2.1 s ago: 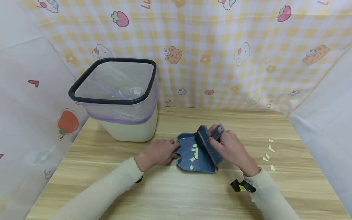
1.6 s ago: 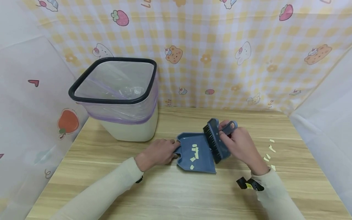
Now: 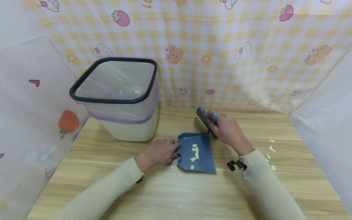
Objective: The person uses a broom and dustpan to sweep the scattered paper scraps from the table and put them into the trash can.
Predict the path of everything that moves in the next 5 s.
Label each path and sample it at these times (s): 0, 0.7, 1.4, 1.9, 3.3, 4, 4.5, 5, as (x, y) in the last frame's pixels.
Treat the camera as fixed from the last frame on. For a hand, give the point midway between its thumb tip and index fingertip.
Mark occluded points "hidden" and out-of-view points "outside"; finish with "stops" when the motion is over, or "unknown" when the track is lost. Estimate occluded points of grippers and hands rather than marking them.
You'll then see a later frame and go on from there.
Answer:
blue hand brush with black bristles: (207, 122) (208, 127) (219, 135) (224, 140) (223, 145) stops
left hand: (176, 152) (176, 152) (176, 152) (176, 152) (176, 152) (175, 151) (175, 148) (174, 145)
right hand: (206, 118) (207, 122) (218, 125) (221, 130) (223, 133) stops

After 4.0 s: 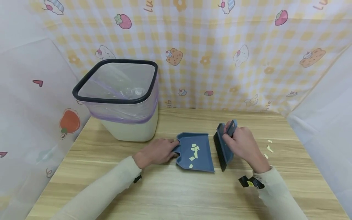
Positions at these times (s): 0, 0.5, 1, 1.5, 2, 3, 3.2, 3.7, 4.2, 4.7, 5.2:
blue plastic dustpan: (194, 152) (193, 150) (193, 146) (194, 141) (195, 135) (195, 118) (194, 112) (185, 101) (166, 81) (140, 74) (115, 74)
larger bunch of pale yellow paper scraps: (195, 153) (194, 151) (194, 147) (194, 142) (196, 137) (197, 119) (196, 114) (187, 103) (168, 83) (144, 75) (119, 77)
left hand: (175, 151) (175, 148) (174, 144) (172, 140) (172, 134) (169, 116) (167, 111) (156, 99) (135, 83) (111, 76) (87, 80)

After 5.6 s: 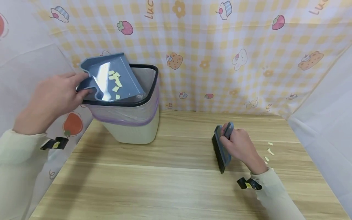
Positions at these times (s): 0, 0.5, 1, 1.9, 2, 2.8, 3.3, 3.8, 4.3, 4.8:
blue plastic dustpan: (112, 77) (115, 76) (117, 72) (122, 76) (122, 75) (114, 65) (111, 64) (125, 71) (149, 84) (172, 106)
larger bunch of pale yellow paper scraps: (115, 81) (131, 97) (131, 93) (134, 94) (134, 95) hidden hidden hidden hidden hidden
left hand: (86, 84) (86, 79) (82, 66) (85, 67) (85, 67) (73, 62) (77, 66) (89, 76) (113, 89) (137, 108)

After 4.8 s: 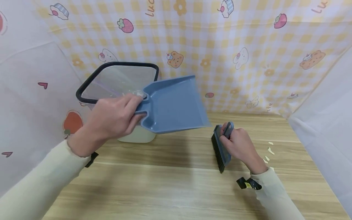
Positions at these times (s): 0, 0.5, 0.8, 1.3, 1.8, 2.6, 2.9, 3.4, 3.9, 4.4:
blue plastic dustpan: (173, 105) (182, 121) (187, 131) (191, 142) (191, 148) (193, 151) stops
blue hand brush with black bristles: (222, 147) (222, 147) (222, 147) (222, 147) (221, 146) (222, 147) (222, 147) (222, 147) (242, 147) (270, 149)
left hand: (138, 107) (153, 122) (159, 131) (169, 141) (172, 145) (175, 147) stops
right hand: (221, 135) (221, 135) (221, 135) (222, 135) (222, 135) (223, 135) (222, 135) (222, 135) (244, 135) (274, 137)

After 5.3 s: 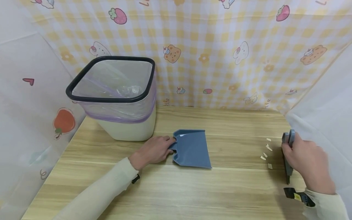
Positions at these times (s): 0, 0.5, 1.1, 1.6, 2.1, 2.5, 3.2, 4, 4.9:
blue hand brush with black bristles: (287, 155) (274, 150) (251, 143) (238, 144) (237, 144) (254, 142) (280, 142) (263, 140) (234, 141)
smaller bunch of pale yellow paper scraps: (267, 152) (266, 154) (246, 151) (234, 150) (228, 150) stops
right hand: (292, 145) (278, 141) (252, 133) (239, 136) (237, 136) (256, 132) (285, 135) (265, 134) (231, 136)

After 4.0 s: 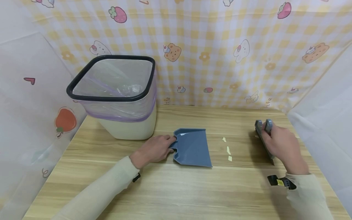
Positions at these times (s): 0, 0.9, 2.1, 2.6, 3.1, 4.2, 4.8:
blue hand brush with black bristles: (264, 139) (234, 140) (235, 148) (230, 143) (235, 142) (215, 146) (206, 145)
smaller bunch of pale yellow paper scraps: (228, 150) (228, 148) (224, 151) (221, 149) (219, 147) (210, 147) (199, 148)
right hand: (266, 133) (232, 135) (237, 139) (232, 133) (236, 134) (213, 138) (204, 136)

